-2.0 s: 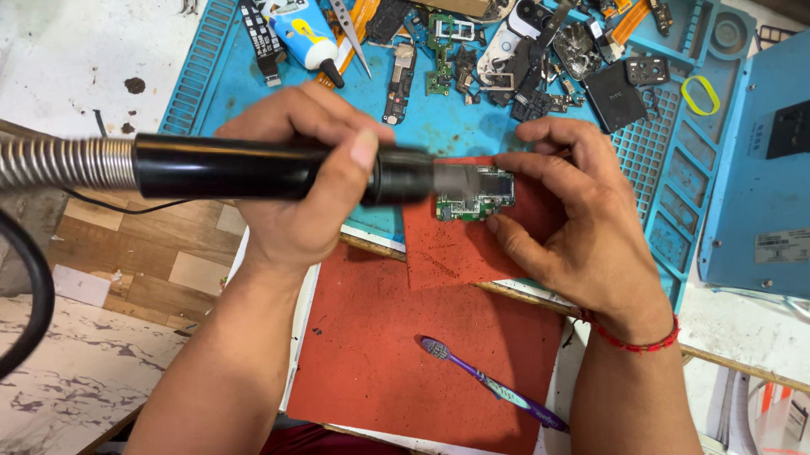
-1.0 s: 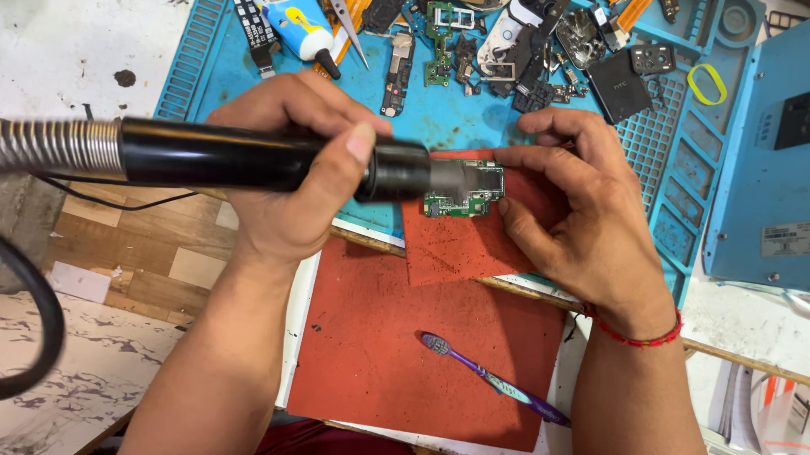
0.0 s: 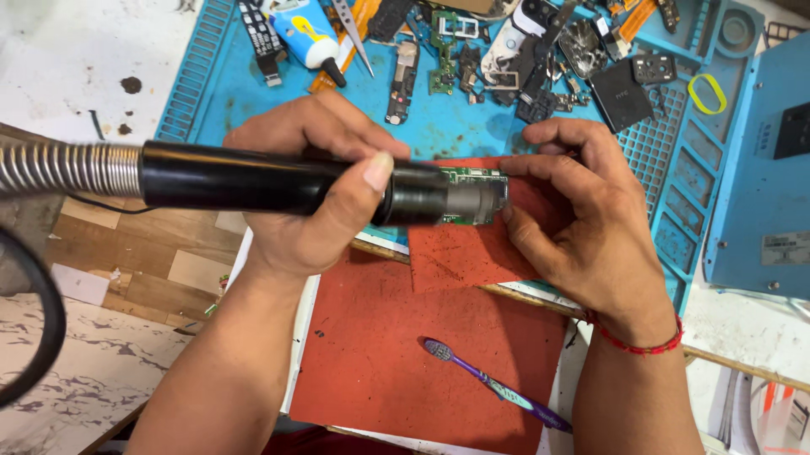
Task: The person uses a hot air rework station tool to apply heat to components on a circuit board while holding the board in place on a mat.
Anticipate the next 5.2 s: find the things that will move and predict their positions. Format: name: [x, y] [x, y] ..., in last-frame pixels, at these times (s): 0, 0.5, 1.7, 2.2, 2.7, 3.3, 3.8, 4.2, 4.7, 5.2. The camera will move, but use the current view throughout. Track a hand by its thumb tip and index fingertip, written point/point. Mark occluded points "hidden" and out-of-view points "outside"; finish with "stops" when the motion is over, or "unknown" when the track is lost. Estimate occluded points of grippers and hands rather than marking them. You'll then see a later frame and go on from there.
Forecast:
black hot air gun handpiece with metal nozzle: [308, 185] [286, 169] [308, 202] [320, 179] [302, 190] [296, 173] [301, 179] [310, 176] [307, 187] [302, 204]
left hand: [373, 157]/[348, 161] [348, 143]/[329, 146] [344, 165]/[326, 172] [364, 158]/[345, 158] [345, 164]/[327, 161] [344, 161]/[329, 159] [347, 148]/[338, 165] [345, 155]/[333, 170] [346, 164]/[334, 172] [345, 170]/[330, 175]
right hand: [512, 217]/[504, 165] [508, 218]/[503, 165] [524, 239]/[523, 183] [522, 246]/[538, 196] [509, 245]/[522, 195] [515, 239]/[528, 191] [513, 263]/[519, 214] [516, 269]/[517, 222] [507, 268]/[514, 219] [509, 265]/[516, 214]

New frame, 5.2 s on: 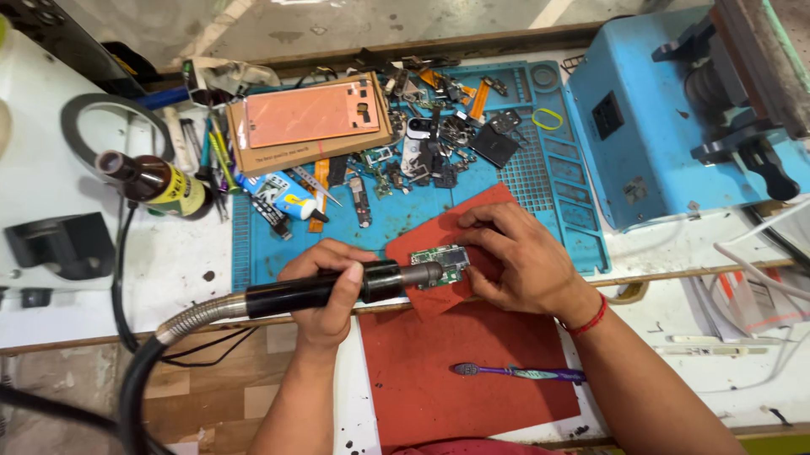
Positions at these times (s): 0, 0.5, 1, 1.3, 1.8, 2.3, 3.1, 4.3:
black hot air gun handpiece with metal nozzle: [337, 288] [334, 283] [331, 282] [328, 279] [335, 287] [343, 289] [331, 281] [322, 281]
left hand: [352, 259]/[346, 266] [352, 260]/[345, 263] [351, 262]/[345, 265] [350, 259]/[340, 261] [348, 261]/[342, 265] [357, 266]/[348, 266] [351, 263]/[342, 265] [334, 261]/[328, 263]

